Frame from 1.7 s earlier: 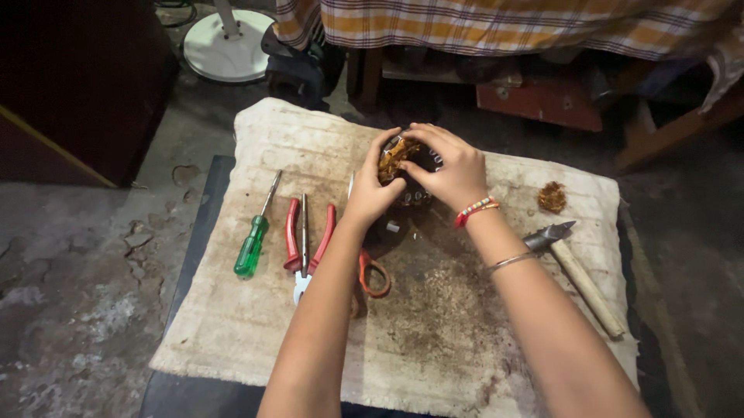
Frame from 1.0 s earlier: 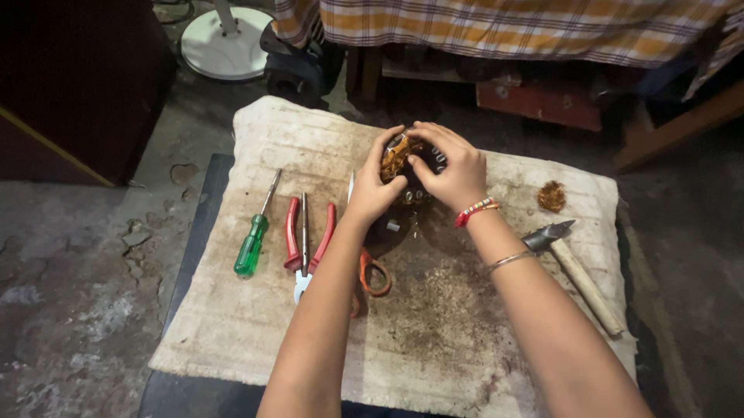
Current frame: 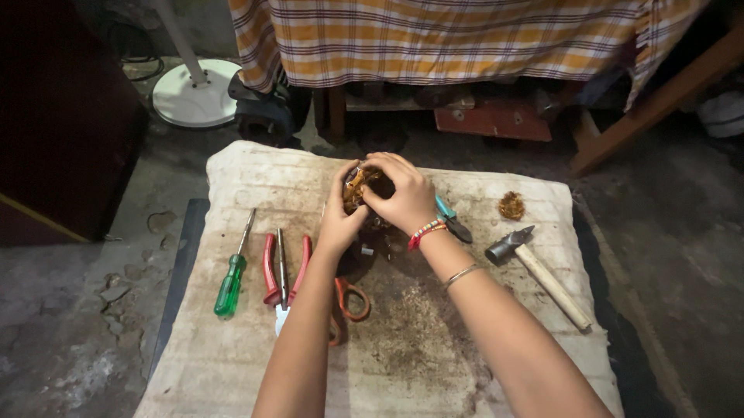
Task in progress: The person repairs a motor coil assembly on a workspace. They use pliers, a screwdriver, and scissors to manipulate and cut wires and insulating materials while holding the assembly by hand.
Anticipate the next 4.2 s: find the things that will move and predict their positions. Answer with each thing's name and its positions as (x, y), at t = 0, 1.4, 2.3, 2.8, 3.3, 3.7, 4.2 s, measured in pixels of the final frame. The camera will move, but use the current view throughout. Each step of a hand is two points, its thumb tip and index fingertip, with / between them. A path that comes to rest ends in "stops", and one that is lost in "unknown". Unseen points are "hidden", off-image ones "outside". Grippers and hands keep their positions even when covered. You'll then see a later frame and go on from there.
round motor stator with copper coils: (371, 195) (382, 194) (383, 194) stops
teal-handled pliers: (449, 215) (435, 209) (446, 164) (429, 175) (416, 190) (405, 194) (408, 206)
right hand: (365, 188)/(368, 168) (427, 237)/(433, 197) (425, 165)/(432, 168) (422, 177)/(410, 161) (429, 208)/(403, 182) (410, 227)/(404, 187) (418, 233)/(407, 211)

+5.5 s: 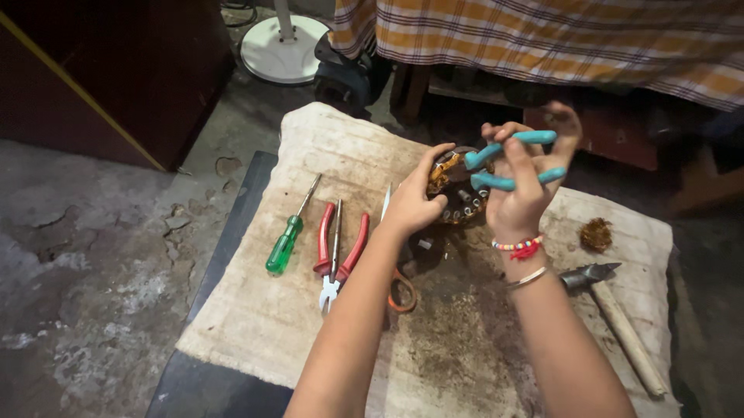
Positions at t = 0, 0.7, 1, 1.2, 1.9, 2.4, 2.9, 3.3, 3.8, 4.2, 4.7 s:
teal-handled pliers: (491, 166) (549, 206) (559, 211) (571, 191) (494, 202) (486, 196) (485, 193) (480, 196) (479, 199) (478, 191) (470, 179)
right hand: (519, 141)/(542, 121) (572, 135)/(554, 153) (596, 155)/(598, 161) (623, 140)/(609, 155) (496, 211)/(495, 168) (494, 209)/(499, 173) (493, 207)/(504, 174) (487, 213)/(495, 184) (484, 208)/(478, 199) (486, 194)/(503, 192) (524, 141)/(510, 151)

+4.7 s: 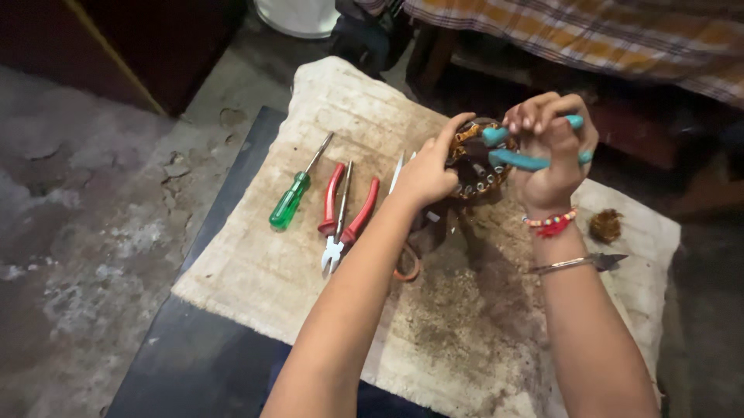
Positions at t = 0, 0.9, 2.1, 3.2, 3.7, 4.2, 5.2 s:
round motor stator with copper coils: (478, 158) (489, 169) (488, 174) (478, 168) (475, 167) (475, 167) (480, 162)
teal-handled pliers: (509, 147) (540, 268) (540, 275) (537, 247) stops
green-handled screwdriver: (298, 186) (298, 186) (298, 186) (298, 186) (315, 173) (338, 157) (520, 211)
left hand: (450, 177)/(467, 113) (452, 179)/(473, 115) (460, 158)/(460, 118) (463, 152)/(458, 107) (339, 112)/(337, 90) (340, 122)/(327, 125) (460, 174)/(436, 142)
right hand: (569, 114)/(549, 125) (532, 220)/(533, 216) (527, 223)/(529, 225) (525, 213)/(555, 200) (341, 216)/(333, 201) (372, 210)/(369, 176) (525, 230)/(536, 209)

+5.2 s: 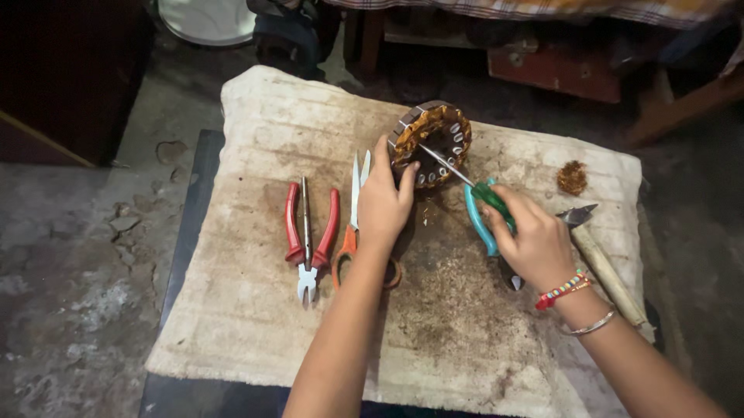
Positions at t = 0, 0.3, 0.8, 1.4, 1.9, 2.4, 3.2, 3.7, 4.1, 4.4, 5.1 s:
round motor stator with copper coils: (430, 146) (431, 147) (430, 148) (433, 138) (435, 145) (439, 142) (434, 143) (446, 159) stops
teal-handled pliers: (484, 228) (484, 228) (484, 228) (484, 228) (484, 228) (484, 228) (484, 228) (484, 228) (484, 228) (484, 228) (562, 170)
green-handled screwdriver: (480, 192) (460, 197) (452, 193) (458, 180) (465, 182) (469, 173) (431, 201) (460, 218) (467, 256) stops
left hand: (413, 163)/(381, 133) (413, 166)/(386, 133) (411, 166)/(387, 130) (416, 169)/(391, 137) (416, 169)/(396, 146) (417, 170)/(394, 153) (408, 167)/(394, 152) (419, 169)/(397, 150) (421, 175)/(401, 156) (424, 178)/(405, 158) (424, 175)/(408, 157)
right hand: (489, 209)/(495, 184) (457, 210)/(465, 200) (442, 202)/(455, 205) (445, 197)/(463, 195) (459, 197)/(459, 185) (464, 184)/(470, 174) (420, 223)/(428, 227) (444, 246)/(458, 237) (469, 281)/(473, 244) (534, 221)/(489, 203) (564, 201)/(550, 181)

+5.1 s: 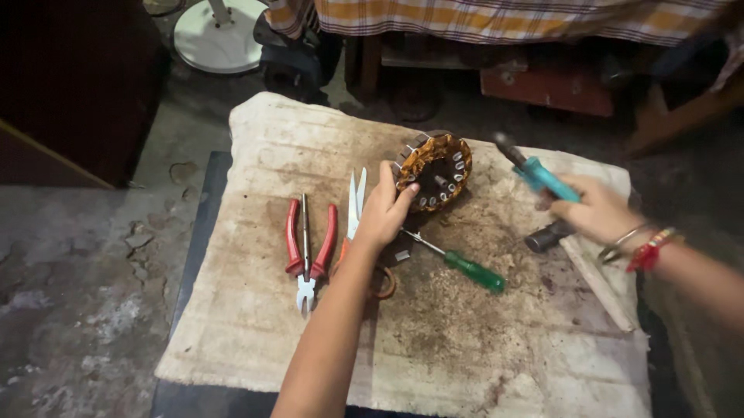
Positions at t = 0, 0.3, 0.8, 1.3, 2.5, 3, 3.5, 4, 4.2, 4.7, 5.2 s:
round motor stator with copper coils: (435, 171) (432, 171) (431, 170) (438, 171) (415, 133) (415, 132) (411, 129) stops
teal-handled pliers: (537, 176) (469, 205) (462, 202) (466, 196) (430, 162) (431, 168) (439, 168) (432, 160) (432, 158) (430, 159) (425, 162)
left hand: (414, 185)/(399, 170) (412, 184)/(397, 169) (413, 184)/(397, 168) (416, 184)/(396, 169) (397, 150)/(380, 144) (397, 148)/(379, 137) stops
right hand: (546, 206)/(533, 189) (488, 233)/(457, 226) (483, 228)/(453, 222) (480, 225)/(456, 213) (428, 186)/(435, 184) (425, 191)/(430, 181) (449, 195)/(429, 180) (444, 183)/(419, 173) (445, 182)/(420, 172) (441, 179)/(420, 172) (404, 185)/(415, 174)

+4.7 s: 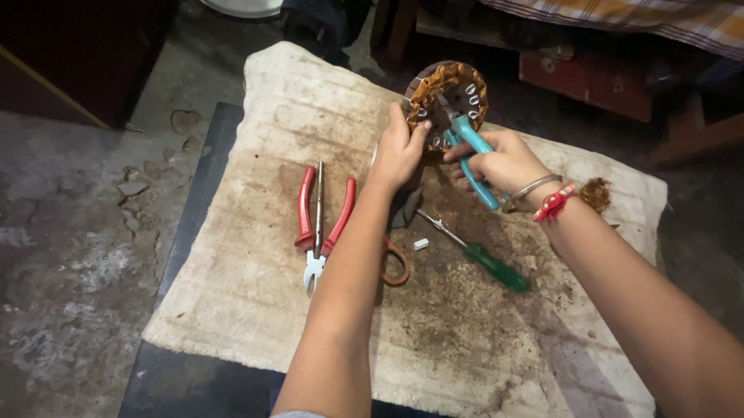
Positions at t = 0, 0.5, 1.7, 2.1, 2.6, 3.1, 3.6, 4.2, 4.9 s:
teal-handled pliers: (466, 143) (459, 146) (461, 138) (465, 136) (471, 131) (460, 144) (459, 150) (468, 160) (459, 158)
right hand: (473, 167)/(450, 157) (431, 169)/(443, 158) (463, 157)/(442, 155) (469, 158)/(446, 155) (459, 143)/(455, 149) (433, 155)/(444, 152) (435, 187)/(450, 176) (462, 174)/(455, 164) (460, 172)/(439, 162)

